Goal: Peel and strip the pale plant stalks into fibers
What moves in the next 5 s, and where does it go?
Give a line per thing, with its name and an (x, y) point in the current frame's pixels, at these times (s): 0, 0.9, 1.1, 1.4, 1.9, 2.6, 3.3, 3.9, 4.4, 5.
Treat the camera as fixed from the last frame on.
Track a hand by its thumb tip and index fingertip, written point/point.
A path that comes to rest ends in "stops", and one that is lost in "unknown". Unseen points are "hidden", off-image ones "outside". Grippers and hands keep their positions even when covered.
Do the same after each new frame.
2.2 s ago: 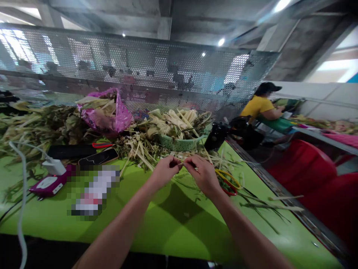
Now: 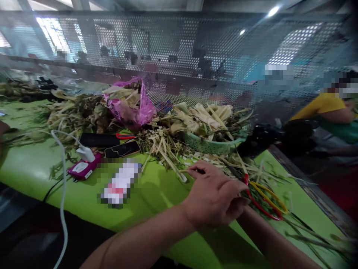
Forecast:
pale plant stalk: hidden hidden (187, 154) (195, 145) (183, 151) (212, 149) (214, 148) (214, 150) (214, 151) (215, 152)
left hand: (244, 201)/(245, 187) (223, 178)/(227, 171) (211, 166)/(212, 165) (206, 161)/(202, 166) (193, 158)/(193, 158) (209, 171)/(206, 171) (208, 172)/(208, 175) (208, 172)/(207, 176) (208, 172)/(205, 177) (206, 168)/(205, 171)

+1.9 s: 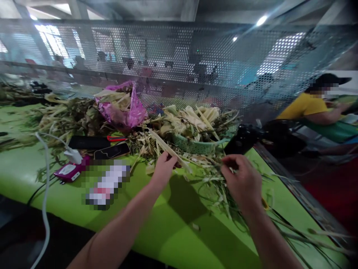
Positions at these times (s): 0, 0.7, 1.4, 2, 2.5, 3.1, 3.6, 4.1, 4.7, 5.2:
pale plant stalk: (169, 151) (195, 148) (197, 148) (197, 149) (197, 150) (197, 152) (169, 156) (180, 149) (197, 150) (175, 137)
left hand: (177, 158)/(178, 158) (192, 170)/(190, 170) (191, 170)/(191, 174) (191, 171)/(190, 174) (191, 171)/(188, 176) (190, 167)/(188, 170) (173, 154)/(171, 157) (183, 160)/(182, 164) (197, 170)/(197, 176) (180, 154)/(184, 154)
right hand: (223, 165)/(221, 161) (196, 170)/(196, 173) (196, 171)/(197, 173) (195, 172)/(196, 172) (195, 172)/(197, 173) (194, 171)/(195, 171) (234, 172)/(238, 167) (232, 167)/(231, 163) (194, 171)/(200, 171) (223, 146)/(222, 144)

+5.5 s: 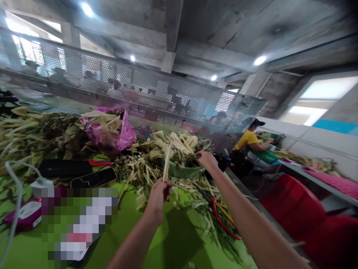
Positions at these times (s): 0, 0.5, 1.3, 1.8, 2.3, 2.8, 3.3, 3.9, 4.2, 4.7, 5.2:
pale plant stalk: (167, 164) (165, 162) (173, 166) (181, 169) (182, 167) (156, 161) (160, 161) (178, 169) (178, 168) (169, 168) (175, 170)
pale plant stalk: (189, 147) (196, 144) (176, 172) (177, 173) (180, 176) (164, 182) (163, 165) (173, 168) (175, 171) (180, 172) (180, 172)
left hand: (168, 185)/(170, 186) (175, 181)/(174, 182) (185, 191)/(178, 190) (182, 193)/(182, 191) (180, 191)/(180, 190) (166, 179)/(160, 180) (171, 180)/(164, 181) (181, 186)/(180, 191) (180, 185)/(179, 190) (175, 183)/(180, 183) (184, 188)/(185, 188)
right hand: (197, 158)/(196, 156) (200, 155)/(199, 155) (184, 195)/(184, 190) (183, 195)/(184, 196) (182, 196)/(182, 196) (222, 193)/(219, 191) (229, 196)/(224, 189) (179, 193)/(184, 188) (180, 195)/(186, 195) (182, 196)/(185, 197) (176, 200)/(177, 199)

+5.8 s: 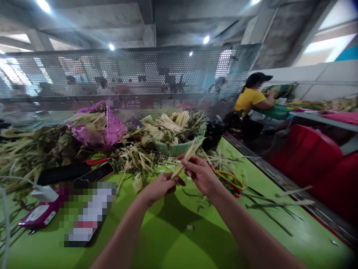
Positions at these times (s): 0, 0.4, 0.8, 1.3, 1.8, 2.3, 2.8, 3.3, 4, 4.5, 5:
pale plant stalk: (186, 158) (184, 160) (169, 157) (154, 160) (149, 165) (148, 164) (147, 164) (179, 155) (173, 149) (183, 156) (183, 158)
pale plant stalk: (189, 157) (187, 160) (170, 157) (156, 160) (150, 165) (149, 164) (149, 164) (181, 155) (174, 149) (184, 156) (184, 158)
left hand: (180, 178)/(184, 185) (181, 174)/(183, 175) (172, 159)/(175, 164) (150, 151)/(153, 151) (142, 154)/(147, 152) (141, 153)/(145, 152) (140, 153)/(146, 152) (177, 162)/(177, 172) (170, 159)/(171, 167) (178, 165)/(180, 174) (180, 167)/(181, 175)
right hand: (182, 161)/(179, 159) (176, 168)/(177, 170) (183, 160)/(180, 155) (167, 174)/(168, 179) (166, 180)/(164, 183) (162, 191)/(162, 181) (165, 181)/(168, 183) (179, 162)/(176, 157) (188, 171)/(188, 171) (200, 190)/(197, 190) (202, 194)/(200, 193)

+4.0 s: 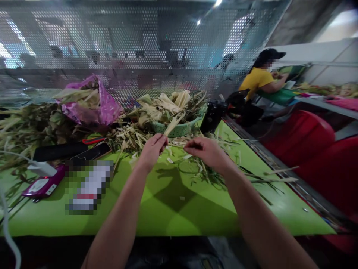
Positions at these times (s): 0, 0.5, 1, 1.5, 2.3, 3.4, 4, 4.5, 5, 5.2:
pale plant stalk: (171, 127) (181, 134) (181, 136) (186, 138) (163, 130) (154, 135) (160, 133) (166, 131) (177, 137) (174, 139)
pale plant stalk: (173, 127) (182, 134) (182, 136) (187, 138) (164, 129) (155, 135) (161, 133) (168, 131) (178, 137) (175, 139)
left hand: (167, 137)/(168, 145) (176, 143)/(177, 152) (177, 145)/(179, 153) (183, 147)/(183, 156) (164, 136)/(165, 143) (158, 132)/(160, 136) (162, 135)/(164, 141) (168, 138)/(171, 144) (174, 146)/(174, 154) (170, 147)/(171, 153)
right hand: (185, 150)/(185, 150) (196, 167)/(193, 168) (197, 170)/(195, 170) (199, 147)/(199, 143) (218, 124)/(217, 119) (174, 146)/(175, 147) (178, 146)/(177, 140) (177, 142)/(179, 141) (184, 140)/(185, 141) (184, 143)/(183, 144)

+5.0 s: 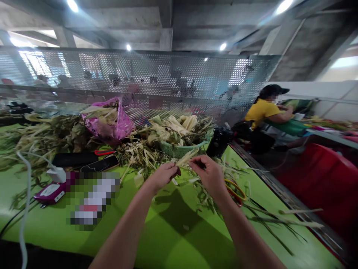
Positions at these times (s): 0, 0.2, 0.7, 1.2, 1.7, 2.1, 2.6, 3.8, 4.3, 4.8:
pale plant stalk: (183, 159) (180, 161) (180, 179) (172, 160) (170, 152) (164, 147) (178, 156) (157, 142) (166, 147) (175, 165)
pale plant stalk: (185, 159) (181, 161) (181, 179) (176, 163) (171, 152) (166, 147) (180, 155) (159, 142) (167, 146) (176, 165)
left hand: (180, 168)/(180, 176) (176, 168)/(176, 175) (173, 183)/(175, 188) (174, 159)/(173, 167) (166, 159)/(167, 166) (162, 153)/(163, 160) (174, 163)/(171, 170) (154, 150)/(156, 157) (162, 153)/(162, 161) (169, 174)/(171, 179)
right hand: (190, 163)/(191, 164) (190, 165)/(189, 166) (188, 172)/(189, 174) (192, 165)/(189, 164) (203, 160)/(206, 164) (204, 160)/(203, 156) (177, 168)/(177, 166) unknown

